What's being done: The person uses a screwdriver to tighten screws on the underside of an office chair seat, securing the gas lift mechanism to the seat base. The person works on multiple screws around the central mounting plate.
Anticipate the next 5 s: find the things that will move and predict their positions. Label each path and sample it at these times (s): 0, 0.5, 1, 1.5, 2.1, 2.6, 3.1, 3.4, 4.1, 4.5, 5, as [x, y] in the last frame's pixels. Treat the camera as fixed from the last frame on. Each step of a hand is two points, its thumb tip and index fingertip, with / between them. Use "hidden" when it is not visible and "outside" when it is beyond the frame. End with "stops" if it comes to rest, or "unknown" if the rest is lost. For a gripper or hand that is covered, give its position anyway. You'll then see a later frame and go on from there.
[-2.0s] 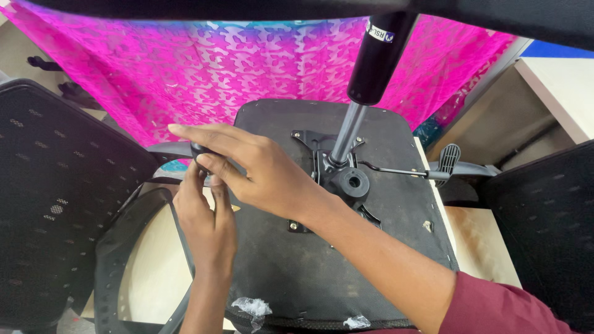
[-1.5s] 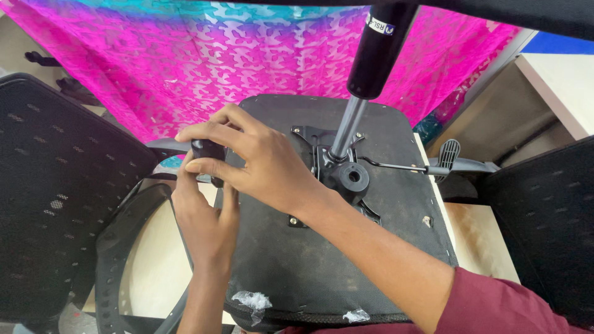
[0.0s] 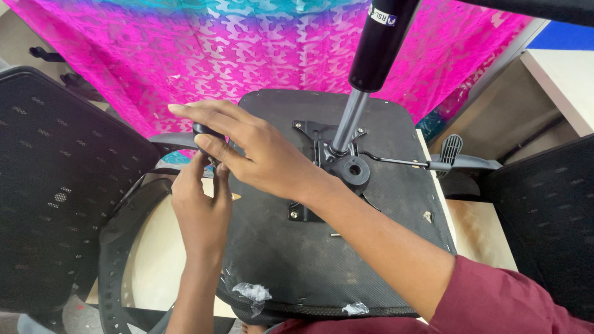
black-handled screwdriver: [213, 154] [215, 156] [213, 156] [224, 154] [217, 154] [224, 152] [213, 155] [211, 156] [213, 156] [212, 158] [217, 162]
left hand: [227, 163]/[208, 147] [226, 170]/[202, 153] [224, 167]/[207, 156] [230, 167]/[214, 156] [223, 164]/[216, 156] [232, 169]/[211, 155] [227, 168]/[215, 158] [229, 167]/[212, 157] [226, 169]/[209, 159] [228, 169]/[212, 158] [242, 181]/[211, 161]
right hand: [194, 146]/[172, 113] [193, 156]/[178, 124] [197, 146]/[177, 110] [206, 151]/[188, 116] [201, 143]/[184, 115] [201, 151]/[196, 122] [194, 144]/[175, 107] [196, 147]/[177, 115] [196, 147]/[177, 110] [197, 147]/[179, 116] [196, 151]/[183, 124]

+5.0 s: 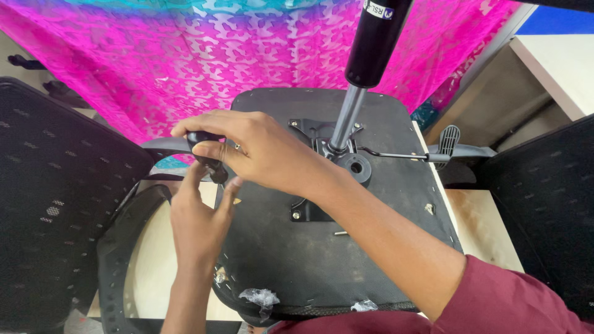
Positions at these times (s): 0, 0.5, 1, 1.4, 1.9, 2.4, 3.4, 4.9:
black-handled screwdriver: [212, 163] [212, 158] [230, 149] [271, 108] [282, 85] [266, 82] [258, 89] [239, 90]
metal screw: [342, 233] [342, 233] [342, 233] [342, 233] [274, 179] [226, 140] [227, 146] [229, 147]
left hand: [238, 181]/[205, 162] [254, 206]/[206, 192] [251, 203]/[198, 187] [343, 244]/[335, 219] [290, 192]/[291, 172] [228, 137]/[225, 128] [240, 136]/[233, 131] [238, 135]/[233, 133]
right hand: [190, 152]/[174, 125] [178, 154]/[190, 123] [199, 131]/[226, 113] [258, 88]/[277, 70] [276, 66]/[295, 47] [259, 67]/[276, 44] [248, 75]/[259, 49] [224, 69]/[220, 36]

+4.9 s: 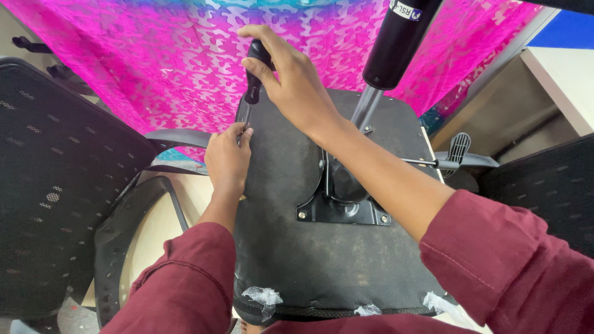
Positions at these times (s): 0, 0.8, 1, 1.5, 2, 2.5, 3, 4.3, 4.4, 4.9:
black-handled screwdriver: [254, 83] [244, 83] [243, 82] [241, 82] [247, 86] [247, 82] [248, 85] [252, 85] [248, 82] [250, 87]
left hand: [249, 129]/[244, 127] [250, 133]/[245, 129] [251, 133]/[246, 129] [253, 133]/[247, 130] [250, 137]/[246, 126] [261, 120]/[226, 103] [259, 87]/[239, 71] [265, 88]/[238, 67] [262, 90]/[241, 75] [271, 98]/[234, 60]
right hand: [245, 60]/[243, 29] [228, 59]/[222, 27] [232, 55]/[226, 34] [227, 54]/[217, 30] [228, 60]/[222, 38] [240, 51]/[229, 18] [236, 58]/[230, 32] [237, 59]/[233, 34] [240, 58]/[236, 31] [241, 64]/[235, 32]

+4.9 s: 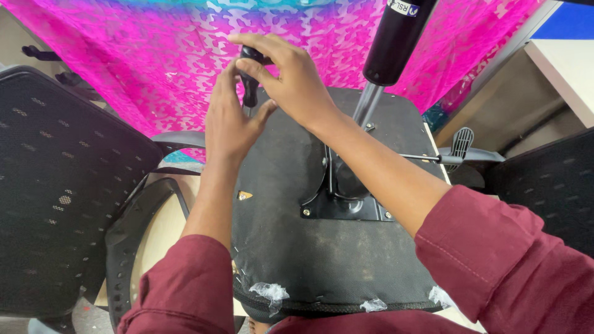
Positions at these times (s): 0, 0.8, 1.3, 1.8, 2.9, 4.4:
left hand: [270, 98]/[234, 61] [260, 94]/[240, 83] [263, 93]/[243, 76] [260, 94]/[243, 79] [267, 96]/[237, 70] [259, 99]/[233, 73]
right hand: [240, 65]/[234, 33] [245, 67]/[243, 38] [246, 66]/[238, 38] [248, 65]/[244, 31] [242, 68]/[240, 46] [237, 71]/[234, 48]

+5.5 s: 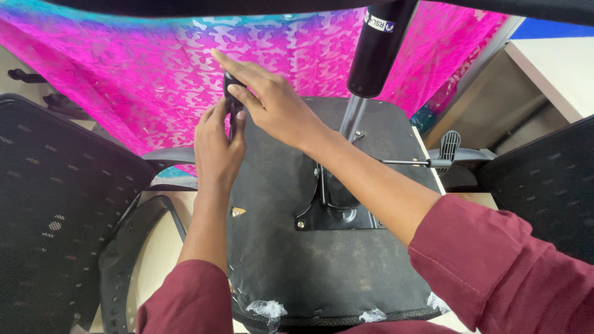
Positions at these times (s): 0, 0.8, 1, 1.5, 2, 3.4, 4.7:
right hand: [223, 89]/[212, 51] [231, 93]/[224, 68] [227, 93]/[213, 61] [232, 89]/[225, 61] [223, 93]/[221, 59] [229, 99]/[221, 70] [226, 98]/[217, 65]

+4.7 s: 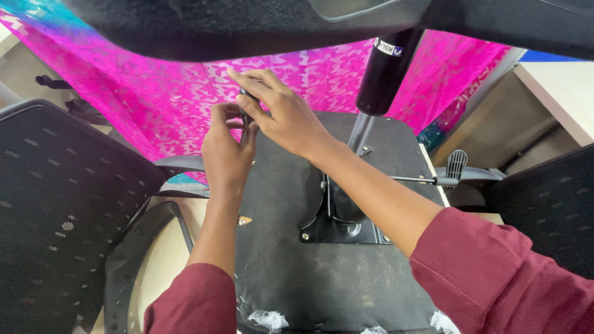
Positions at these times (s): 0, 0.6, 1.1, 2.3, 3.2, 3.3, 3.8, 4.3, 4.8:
left hand: [257, 123]/[234, 105] [254, 127]/[228, 99] [255, 126]/[236, 99] [255, 122]/[230, 92] [259, 120]/[242, 100] [260, 124]/[242, 98] [260, 127]/[236, 105] [257, 117]/[233, 90] [248, 120]/[228, 104]
right hand: [237, 108]/[230, 76] [235, 108]/[230, 88] [236, 103]/[223, 79] [238, 108]/[232, 85] [239, 99]/[233, 70] [240, 102]/[235, 82] [237, 108]/[233, 84] [232, 107]/[222, 81] [231, 113]/[232, 89]

